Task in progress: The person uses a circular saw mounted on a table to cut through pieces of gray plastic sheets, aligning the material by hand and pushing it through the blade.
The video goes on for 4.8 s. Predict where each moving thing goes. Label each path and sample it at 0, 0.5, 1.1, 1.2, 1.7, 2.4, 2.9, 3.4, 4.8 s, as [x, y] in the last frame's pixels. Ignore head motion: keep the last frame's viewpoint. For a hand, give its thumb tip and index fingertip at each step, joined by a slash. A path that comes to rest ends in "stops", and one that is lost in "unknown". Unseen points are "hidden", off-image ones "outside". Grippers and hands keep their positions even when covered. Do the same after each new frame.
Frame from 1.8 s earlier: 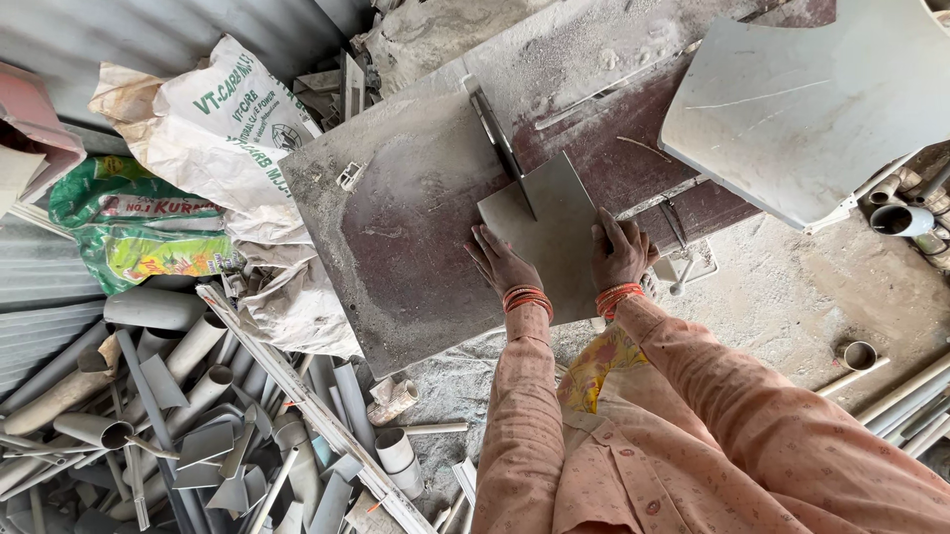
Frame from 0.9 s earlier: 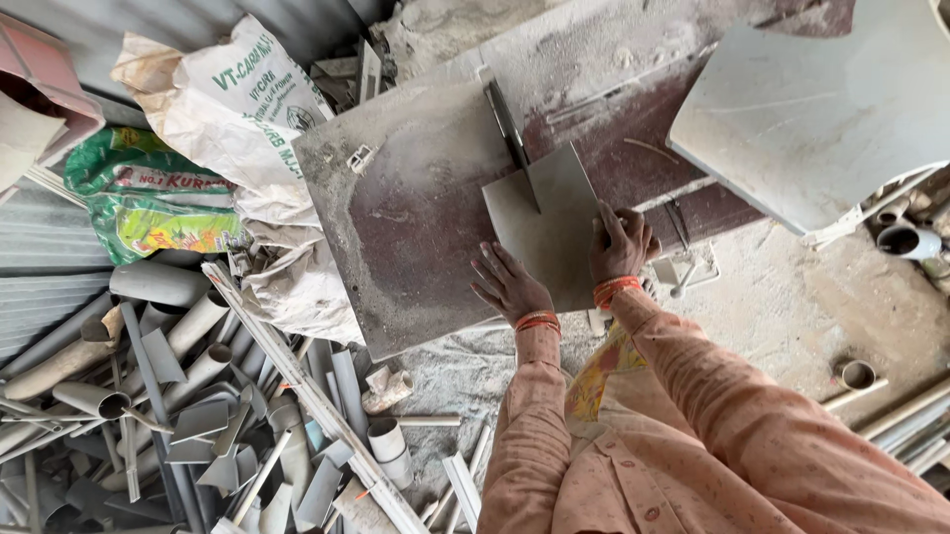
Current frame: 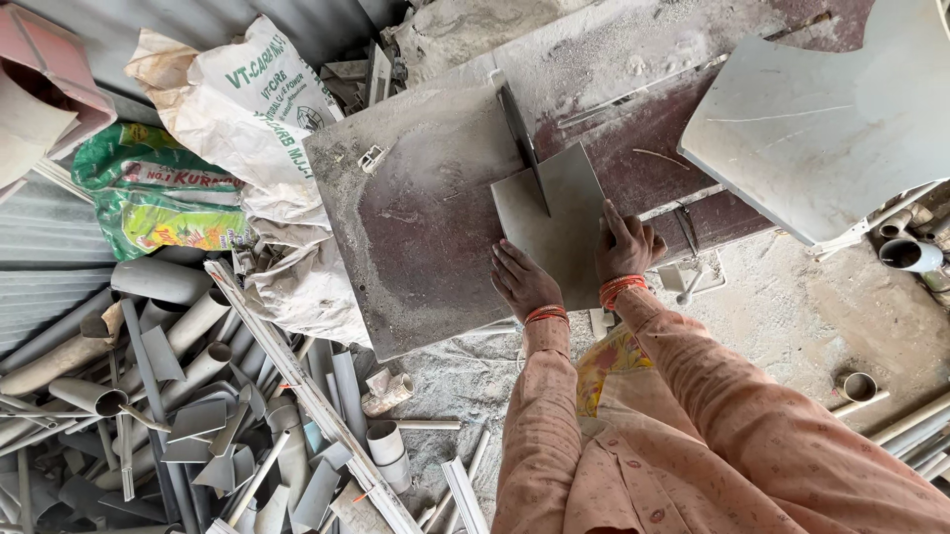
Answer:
small curved gray plastic sheet: [554, 224] [556, 220] [553, 219] [552, 218] [551, 217] [550, 214] [549, 213] stops

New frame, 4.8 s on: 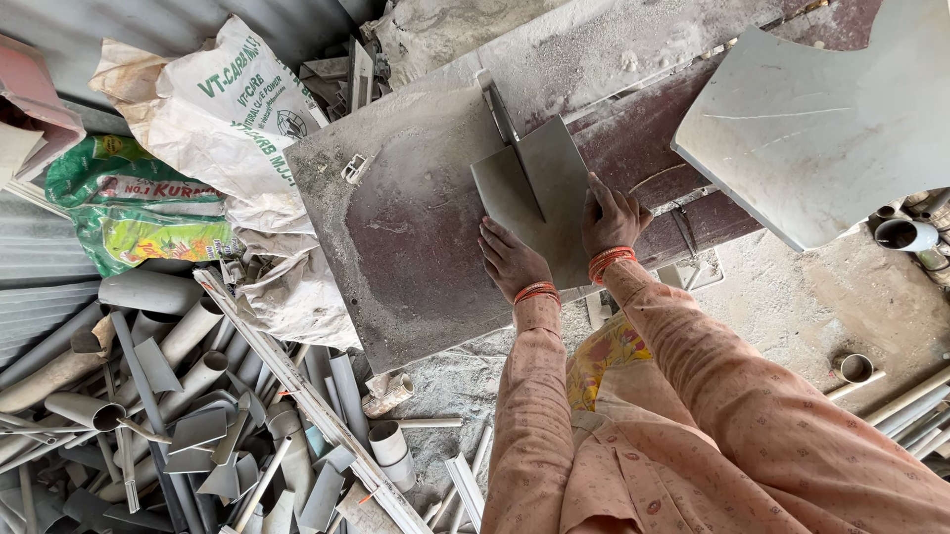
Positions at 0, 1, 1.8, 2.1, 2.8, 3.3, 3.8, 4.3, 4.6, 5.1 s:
small curved gray plastic sheet: [537, 199] [535, 196] [534, 193] [534, 192] [531, 188] [538, 194] [533, 220] [531, 199] stops
left hand: [509, 242]/[484, 218] [508, 239]/[482, 215] [507, 237]/[483, 213] [506, 237]/[481, 214] [504, 232]/[480, 210] [506, 236]/[482, 212] [510, 262]/[479, 243] [510, 262]/[486, 246] stops

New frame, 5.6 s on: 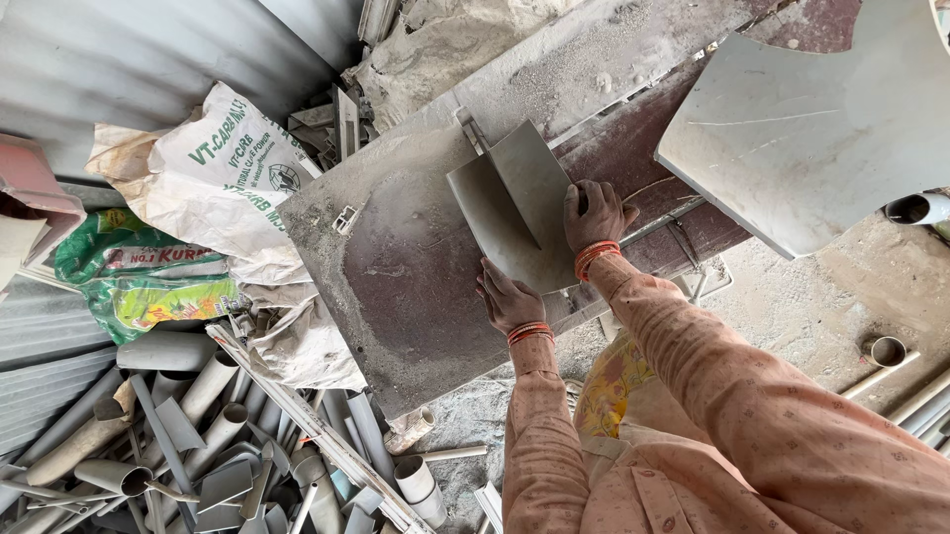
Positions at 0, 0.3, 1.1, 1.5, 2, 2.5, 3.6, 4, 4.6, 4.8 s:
small curved gray plastic sheet: [515, 208] [515, 206] [513, 204] [512, 202] [510, 200] [509, 198] [508, 192] stops
left hand: [506, 278]/[482, 259] [505, 278]/[481, 257] [505, 275]/[479, 254] [505, 272]/[478, 252] [508, 271]/[478, 250] [506, 267]/[477, 247] [507, 263]/[478, 243] [504, 260]/[477, 240] stops
right hand: [574, 189]/[578, 190] [574, 189]/[578, 193] [573, 183]/[577, 188] [572, 181]/[576, 187] [567, 183]/[574, 188] [568, 181]/[575, 184] [560, 177]/[571, 178] stops

